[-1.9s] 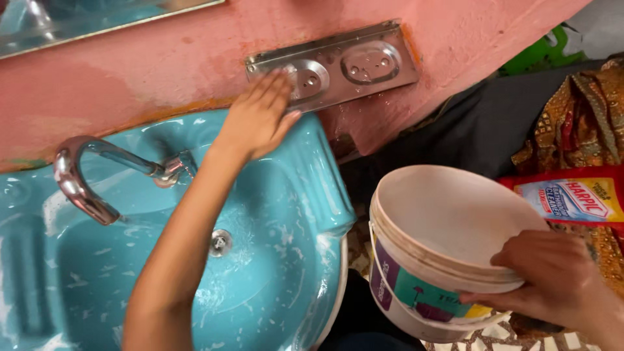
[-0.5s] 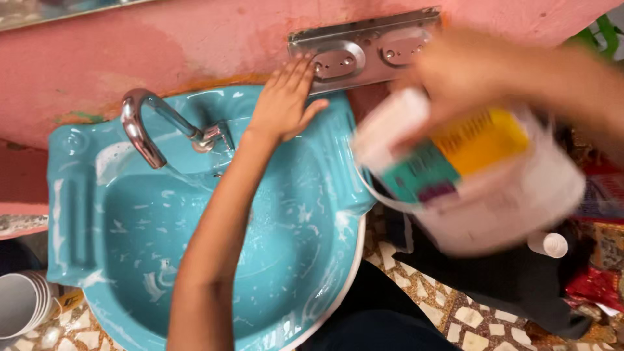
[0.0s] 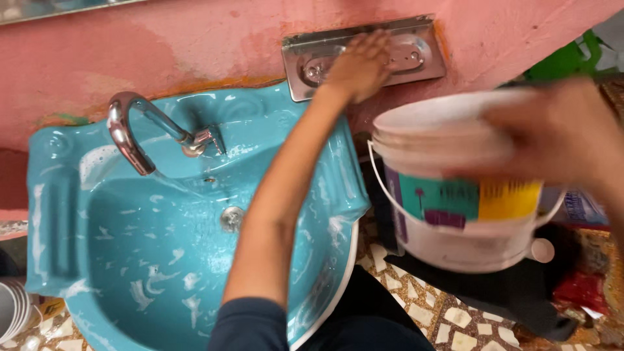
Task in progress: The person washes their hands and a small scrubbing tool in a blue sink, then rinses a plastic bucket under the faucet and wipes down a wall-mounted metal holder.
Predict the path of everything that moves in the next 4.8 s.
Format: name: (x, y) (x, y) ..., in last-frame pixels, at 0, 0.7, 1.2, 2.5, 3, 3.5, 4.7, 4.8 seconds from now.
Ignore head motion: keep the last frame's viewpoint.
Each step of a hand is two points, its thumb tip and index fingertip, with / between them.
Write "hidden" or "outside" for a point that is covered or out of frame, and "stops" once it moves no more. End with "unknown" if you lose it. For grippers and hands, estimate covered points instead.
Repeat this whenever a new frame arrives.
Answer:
white plastic paint bucket with teal, yellow and purple label: (460, 180) (471, 262) (481, 258) (470, 262) (178, 250) (147, 240) (165, 232) (169, 233)
left hand: (393, 66)/(392, 39) (341, 91)/(337, 76) (386, 74)/(368, 39) (197, 161)/(203, 155) (148, 265)/(154, 256) (106, 267)/(117, 252) (141, 260)/(127, 235) (144, 260)/(132, 235)
right hand: (454, 171)/(475, 126) (478, 268)/(521, 264) (485, 265)/(527, 263) (474, 293)/(485, 268) (218, 280)/(212, 254) (172, 274)/(162, 263) (152, 168)/(146, 175) (140, 171)/(140, 181)

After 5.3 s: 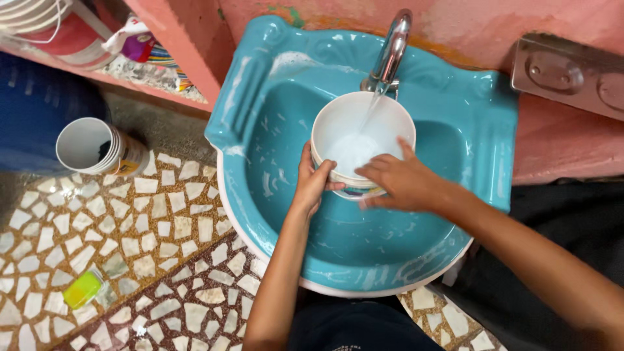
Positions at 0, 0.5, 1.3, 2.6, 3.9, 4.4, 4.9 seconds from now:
white plastic paint bucket with teal, yellow and purple label: (363, 144) (366, 146) (460, 135) (482, 130) (504, 220) (526, 276) (545, 278)
left hand: (332, 162)/(317, 136) (330, 150)/(319, 134) (407, 32)/(394, 44) (383, 26)/(397, 56) (354, 118)/(353, 112) unknown
right hand: (367, 206)/(362, 172) (392, 186)/(398, 167) (449, 118)/(446, 69) (467, 178)/(470, 136) (528, 265)/(534, 233) (549, 341)/(557, 306) (568, 338)/(581, 305)

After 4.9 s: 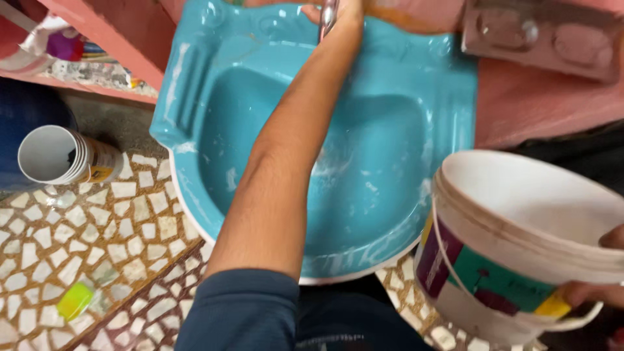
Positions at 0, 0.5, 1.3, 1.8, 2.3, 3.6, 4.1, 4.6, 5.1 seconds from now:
white plastic paint bucket with teal, yellow and purple label: (522, 249) (557, 244) (426, 193) (451, 191) (398, 190) outside outside outside outside
right hand: (547, 305)/(557, 271) outside (480, 264)/(510, 241) (466, 272)/(507, 264) (394, 276)/(411, 271) (322, 69)/(315, 78) (345, 118)/(344, 108) (368, 126)/(368, 120) (344, 106)/(340, 101)

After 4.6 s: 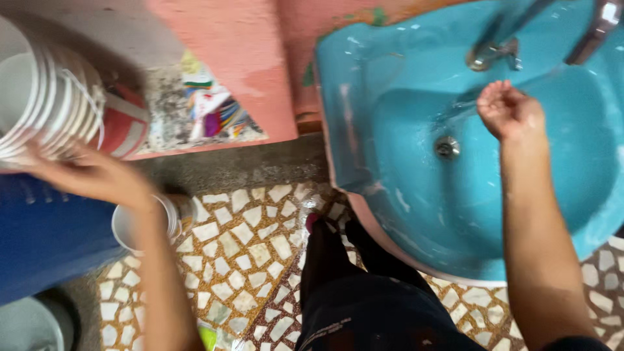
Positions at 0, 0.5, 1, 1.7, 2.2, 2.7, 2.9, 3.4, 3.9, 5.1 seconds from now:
left hand: (62, 108)/(38, 100) (436, 64)/(453, 65) (439, 61)/(457, 59) (352, 82)/(322, 60) (357, 81)/(349, 43) (366, 131)/(323, 98) (357, 92)/(312, 68) (346, 144)/(324, 127) (345, 64)/(322, 46) (360, 71)/(363, 37)
right hand: (509, 91)/(508, 85) (478, 78)/(476, 74) (466, 70)/(466, 66) (490, 58)/(489, 53) (436, 59)/(421, 58) (426, 75)/(417, 78) (417, 60)/(401, 60) (442, 69)/(440, 75) (503, 55)/(505, 55) (446, 64)/(429, 64)

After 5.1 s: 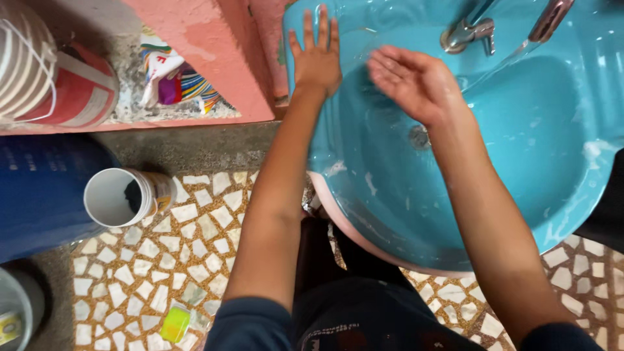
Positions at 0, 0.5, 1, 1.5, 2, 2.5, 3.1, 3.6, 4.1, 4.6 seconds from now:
left hand: (328, 59)/(331, 20) (328, 165)/(331, 138) (315, 67)/(296, 46) (288, 128)/(286, 120) (331, 115)/(282, 78) (327, 90)/(326, 58) (388, 99)/(391, 92) (414, 63)/(438, 54) (457, 29)/(456, 19) (401, 136)/(398, 130)
right hand: (413, 56)/(397, 55) (478, 52)/(476, 50) (459, 59)/(444, 53) (363, 95)/(350, 100) (490, 65)/(489, 61) (454, 57)/(444, 49) (479, 73)/(479, 68) (457, 63)/(453, 61) (503, 23)/(497, 10) (425, 68)/(417, 68)

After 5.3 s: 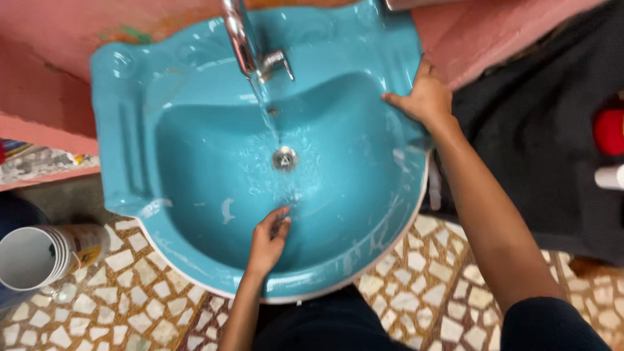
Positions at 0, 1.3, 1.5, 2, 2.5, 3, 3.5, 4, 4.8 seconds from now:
left hand: (288, 223)/(287, 212) (320, 240)/(313, 227) (308, 229)/(308, 213) (304, 170)/(312, 163) (270, 83)/(281, 79) (358, 156)/(359, 155) (424, 96)/(417, 82) (392, 168)/(388, 152) (335, 152)/(330, 143)
right hand: (383, 100)/(423, 53) (399, 108)/(385, 97) (351, 130)/(337, 122) (262, 68)/(265, 88) (435, 104)/(420, 98) (436, 91)/(421, 82) (440, 128)/(427, 115) (373, 100)/(359, 105) (369, 86)/(360, 94)

